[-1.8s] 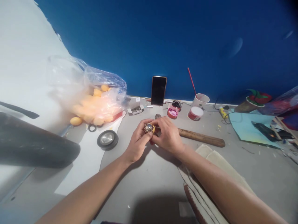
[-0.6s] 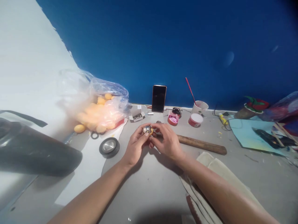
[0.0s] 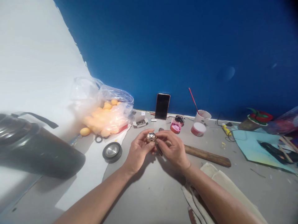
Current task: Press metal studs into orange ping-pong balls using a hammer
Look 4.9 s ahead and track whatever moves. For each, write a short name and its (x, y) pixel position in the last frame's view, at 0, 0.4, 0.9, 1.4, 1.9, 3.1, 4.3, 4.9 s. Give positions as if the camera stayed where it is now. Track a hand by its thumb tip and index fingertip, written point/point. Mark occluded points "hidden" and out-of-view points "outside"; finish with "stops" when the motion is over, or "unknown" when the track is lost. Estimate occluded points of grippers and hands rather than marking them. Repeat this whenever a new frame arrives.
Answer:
left hand: (157, 142)/(153, 132) (153, 139)/(154, 131) (151, 137)/(154, 133) (152, 136)/(154, 132) stops

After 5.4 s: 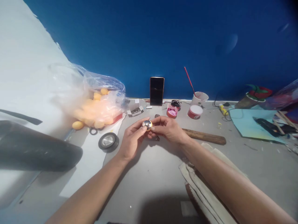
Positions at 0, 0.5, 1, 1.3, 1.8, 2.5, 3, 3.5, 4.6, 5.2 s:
left hand: (149, 127)/(149, 120) (146, 126)/(148, 121) (144, 129)/(146, 120) (146, 132)/(148, 121) (149, 129)/(144, 121) (148, 127)/(147, 117) (148, 129)/(149, 121) (151, 130)/(144, 119) (149, 129)/(148, 123) (133, 110)/(136, 112)
right hand: (149, 128)/(150, 126) (151, 130)/(150, 128) (157, 127)/(155, 126) (159, 127)/(157, 128) (158, 128)/(156, 130) (154, 127)/(153, 129) (152, 132)/(150, 131) (153, 132)/(146, 123) (152, 133)/(147, 126) (154, 133)/(150, 126)

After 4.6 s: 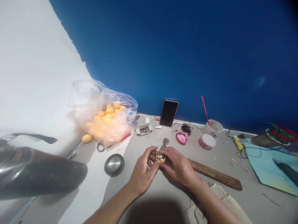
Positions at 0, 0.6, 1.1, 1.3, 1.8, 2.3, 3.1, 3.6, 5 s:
orange ball with metal studs: (160, 158) (161, 156) (161, 155) (161, 155) (161, 155) (161, 156) (168, 147) (166, 148) hidden
left hand: (159, 158)/(158, 149) (142, 129)/(145, 129) (143, 128)/(145, 129) (143, 128)/(145, 129) (145, 126)/(143, 125) (142, 125)/(145, 124) (164, 150)/(158, 147) (161, 145)/(156, 145) (167, 153)/(162, 150)
right hand: (161, 162)/(158, 154) (163, 161)/(159, 152) (162, 161)/(160, 152) (162, 161)/(159, 152) (162, 161)/(159, 152) (163, 161)/(160, 152) (169, 152)/(168, 142) (167, 154)/(165, 145) (167, 153)/(164, 155)

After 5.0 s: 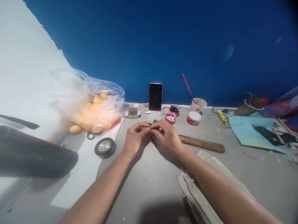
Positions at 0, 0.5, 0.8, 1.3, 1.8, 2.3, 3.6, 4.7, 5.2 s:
left hand: (152, 128)/(149, 128) (153, 128)/(151, 126) (154, 129)/(146, 117) (152, 128)/(145, 120) (153, 128)/(147, 119) (154, 130)/(150, 121) stops

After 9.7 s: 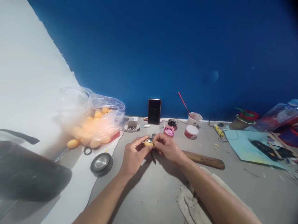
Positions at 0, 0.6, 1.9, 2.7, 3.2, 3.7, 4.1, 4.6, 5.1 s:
orange ball with metal studs: (149, 142) (150, 141) (150, 141) (137, 138) (136, 137) (143, 139) (142, 140) stops
claw hammer with wooden handle: (187, 156) (187, 156) (187, 156) (186, 157) (181, 147) (182, 147) (180, 148) (181, 147) (183, 150)
left hand: (151, 146)/(150, 138) (154, 145)/(151, 136) (154, 144)/(151, 136) (142, 140)/(137, 133) (141, 141)/(136, 131) (146, 145)/(143, 135) (147, 145)/(141, 138) (147, 146)/(146, 133) (147, 146)/(146, 137)
right hand: (152, 143)/(155, 146) (153, 143)/(156, 143) (155, 144)/(156, 140) (162, 152)/(163, 149) (164, 146)/(164, 144) (166, 142)/(167, 145) (164, 143)/(165, 146) (165, 143)/(166, 146) (163, 142)/(166, 144)

